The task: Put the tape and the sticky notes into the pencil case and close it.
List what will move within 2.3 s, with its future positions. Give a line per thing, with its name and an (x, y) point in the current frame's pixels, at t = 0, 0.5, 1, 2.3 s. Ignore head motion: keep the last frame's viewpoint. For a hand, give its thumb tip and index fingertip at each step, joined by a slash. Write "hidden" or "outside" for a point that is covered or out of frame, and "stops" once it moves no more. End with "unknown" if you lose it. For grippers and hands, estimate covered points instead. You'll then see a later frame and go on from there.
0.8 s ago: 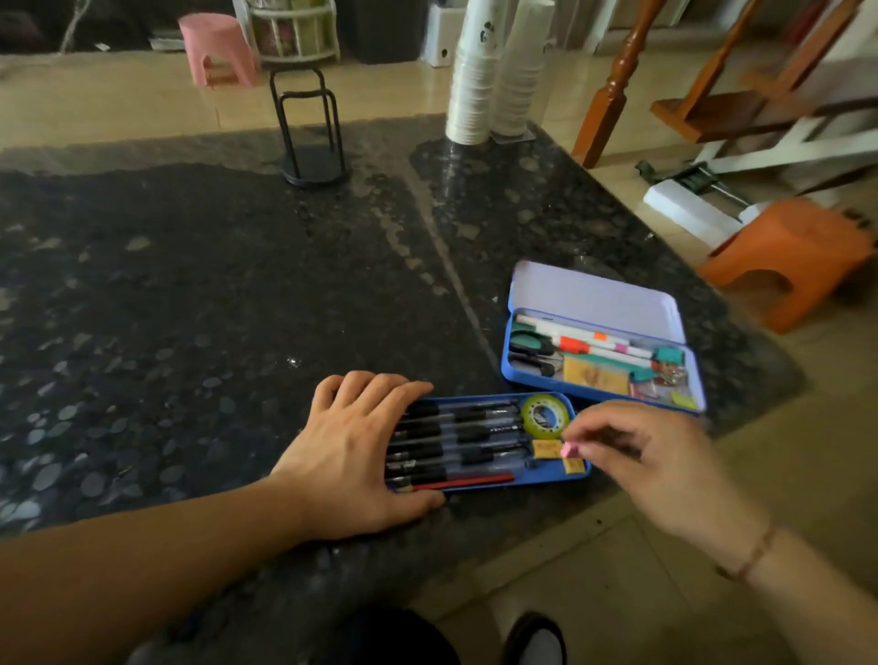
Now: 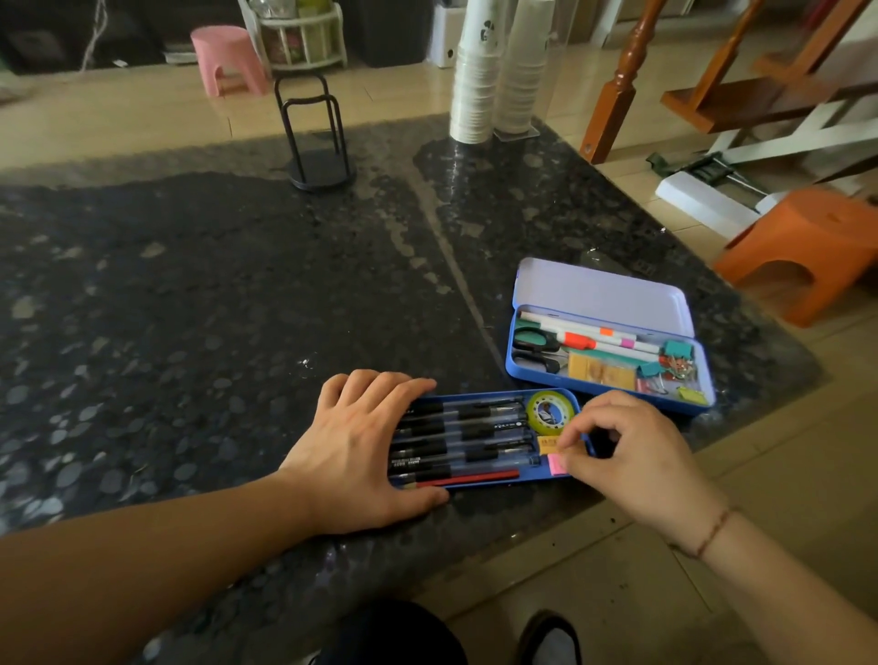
blue inner tray with pens: (480, 439) (485, 440) (614, 351) hidden
blue tin pencil case with hinged lid: (608, 341) (608, 341) (608, 341) (612, 360)
left hand: (450, 496)/(434, 383) (448, 502)/(433, 373) (575, 380)/(572, 264) (543, 271)/(542, 279)
right hand: (551, 462)/(558, 450) (580, 423)/(584, 440) (711, 361)/(707, 374) (756, 332)/(716, 347)

